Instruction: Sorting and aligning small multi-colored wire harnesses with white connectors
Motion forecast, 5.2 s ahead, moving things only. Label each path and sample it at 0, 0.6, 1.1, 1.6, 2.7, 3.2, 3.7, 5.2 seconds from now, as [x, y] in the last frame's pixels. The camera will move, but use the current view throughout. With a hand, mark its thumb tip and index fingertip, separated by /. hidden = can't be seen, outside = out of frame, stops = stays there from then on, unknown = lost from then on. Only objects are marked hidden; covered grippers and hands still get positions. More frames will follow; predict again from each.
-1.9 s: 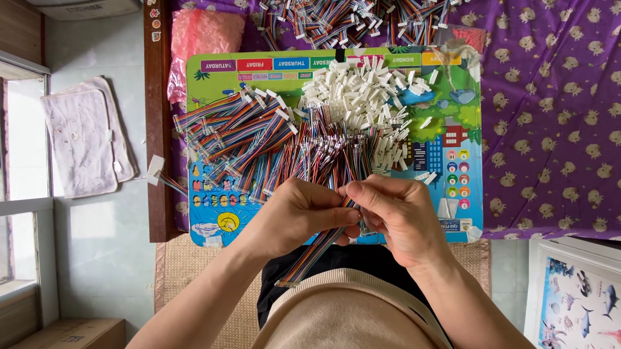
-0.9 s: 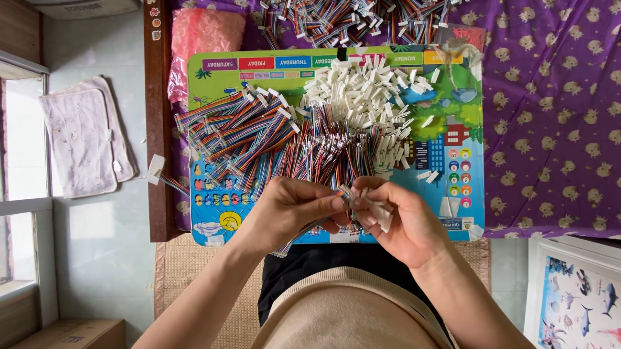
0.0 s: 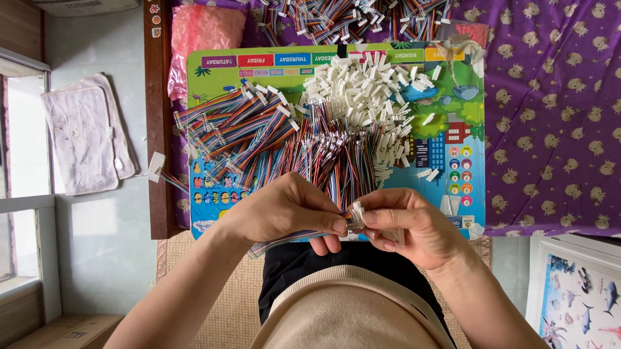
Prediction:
multi-colored wire harness: [299, 235] [295, 235] [293, 233] [294, 232] [315, 210] [317, 215] [251, 135] hidden
handful of white connectors: [393, 235] [396, 237] [390, 215] [387, 215] [386, 213] [378, 217] [401, 205] [364, 237]
left hand: [347, 235]/[347, 236] [345, 241]/[344, 241] [341, 239]/[343, 238] [342, 237]/[345, 236] [336, 212]/[326, 226] [332, 215]/[330, 236] [278, 152]/[275, 132] [288, 141]/[293, 158]
right hand: [366, 218]/[354, 208] [367, 229]/[356, 218] [358, 226]/[353, 218] [354, 223]/[351, 217] [355, 214]/[352, 204] [345, 221]/[344, 213] [394, 172]/[382, 180] [330, 242]/[339, 254]

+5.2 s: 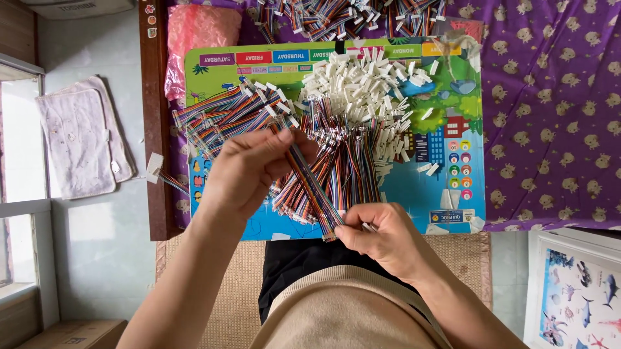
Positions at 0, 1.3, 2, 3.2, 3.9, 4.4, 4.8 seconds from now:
multi-colored wire harness: [306, 179] [321, 225] [323, 224] [321, 230] [309, 225] [315, 221] [328, 220]
handful of white connectors: [370, 227] [388, 185] hidden hidden [376, 202] [385, 204] [384, 198]
left hand: [293, 131]/[299, 148] [350, 200]/[340, 221] [351, 200]/[341, 218] [359, 198]/[349, 215] [343, 208]/[345, 216] [346, 216]/[348, 222] [350, 236]/[351, 237]
right hand: [336, 232]/[345, 244] [353, 182]/[349, 180] [353, 180]/[350, 183] [346, 188]/[343, 186] [356, 190]/[345, 170] [352, 205]/[348, 204] [350, 208]/[340, 201]

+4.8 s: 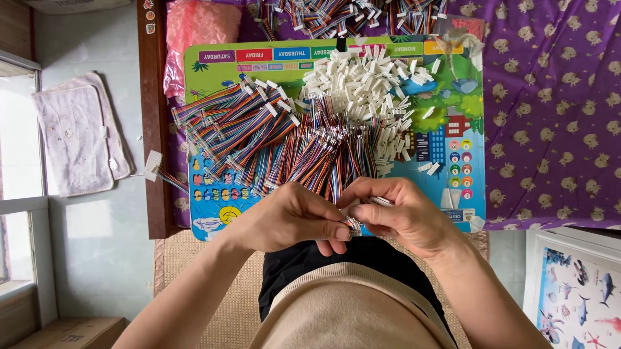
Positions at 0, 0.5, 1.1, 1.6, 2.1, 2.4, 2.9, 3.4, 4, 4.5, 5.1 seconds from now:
multi-colored wire harness: [325, 225] [299, 234] [293, 232] [294, 229] [298, 228] [305, 227] [332, 214] [334, 212] [327, 208] [317, 201] [239, 102]
handful of white connectors: [381, 203] [389, 209] [391, 220] [393, 212] [391, 211] [392, 212] [390, 209] [387, 215] [390, 212] [378, 209] [383, 214]
left hand: [347, 241]/[349, 242] [341, 233]/[341, 237] [339, 233]/[339, 235] [340, 231]/[341, 235] [342, 230]/[346, 231] [345, 230]/[348, 229] [342, 225]/[343, 229] [341, 225]/[343, 231] [344, 216]/[339, 236] [330, 203]/[327, 218] [290, 183]/[285, 183]
right hand: [348, 212]/[338, 205] [352, 213]/[341, 206] [358, 220]/[346, 208] [357, 223]/[350, 213] [357, 220]/[350, 214] [358, 219]/[350, 212] [353, 216]/[349, 210] [347, 218]/[345, 213] [351, 214]/[349, 206] [341, 206]/[341, 201] [368, 179]/[354, 184]

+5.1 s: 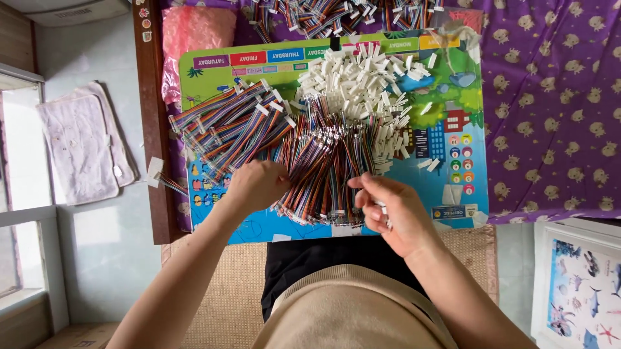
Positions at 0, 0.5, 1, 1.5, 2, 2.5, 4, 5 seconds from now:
multi-colored wire harness: hidden [321, 183] [335, 155] [318, 173] [337, 221] [335, 220] [320, 238] [317, 208]
handful of white connectors: [383, 210] [359, 245] [368, 235] [377, 224] [401, 201] hidden hidden [381, 202]
left hand: [290, 183]/[284, 183] [310, 179]/[314, 180] [342, 194]/[346, 211] [314, 135]/[322, 144] [368, 201]/[359, 216] [370, 202]/[336, 225] [356, 216]/[347, 228] [343, 190]/[347, 199]
right hand: [366, 176]/[352, 181] [323, 216]/[311, 224] [334, 214]/[330, 219] [341, 227]/[344, 239] [376, 159]/[385, 202] [368, 154]/[374, 201] [350, 179]/[347, 196] [375, 186]/[353, 168]

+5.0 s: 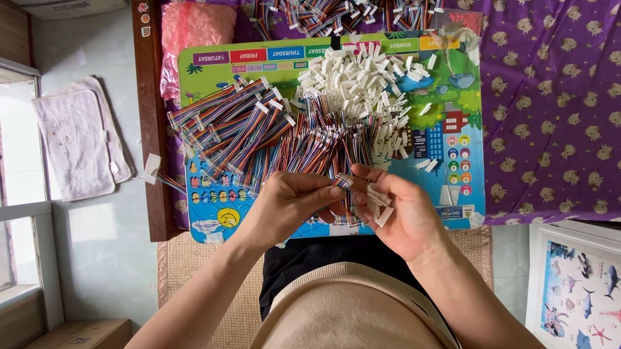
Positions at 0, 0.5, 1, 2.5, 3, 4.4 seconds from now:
multi-colored wire harness: [315, 208] [301, 222] [308, 230] [297, 233] [296, 231] [331, 216]
handful of white connectors: [379, 204] [368, 194] [373, 200] [386, 230] [392, 233] [378, 216]
left hand: [341, 191]/[345, 200] [334, 202]/[339, 212] [339, 223]/[340, 232] [343, 232]/[345, 235] [340, 235]/[343, 235] [337, 229]/[341, 235]
right hand: [374, 188]/[352, 169] [363, 187]/[344, 168] [361, 200]/[346, 175] [362, 215]/[350, 206] [363, 219]/[351, 209] [345, 223]/[345, 216]

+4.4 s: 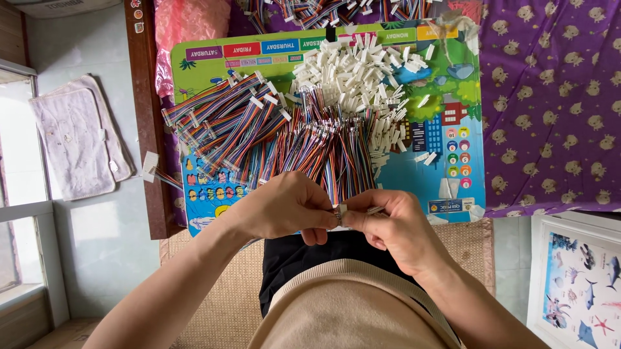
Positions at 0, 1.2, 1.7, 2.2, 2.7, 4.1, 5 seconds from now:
multi-colored wire harness: [325, 212] [316, 206] [223, 109] stops
multi-colored wire harness: hidden hidden hidden [324, 177] [345, 171] [328, 201] [332, 228]
handful of white connectors: [375, 210] hidden [394, 202] [391, 223] [386, 252] hidden [386, 203]
left hand: [333, 225]/[337, 230] [330, 209]/[321, 219] [306, 219]/[289, 208] [324, 218]/[324, 214] [354, 205]/[346, 217] [341, 165]/[352, 174] [373, 205]/[346, 230]
right hand: [342, 218]/[342, 211] [342, 205]/[339, 197] [381, 171]/[367, 173] [336, 213]/[335, 227] [367, 225]/[368, 247] [373, 211]/[393, 242] [364, 166]/[363, 188]

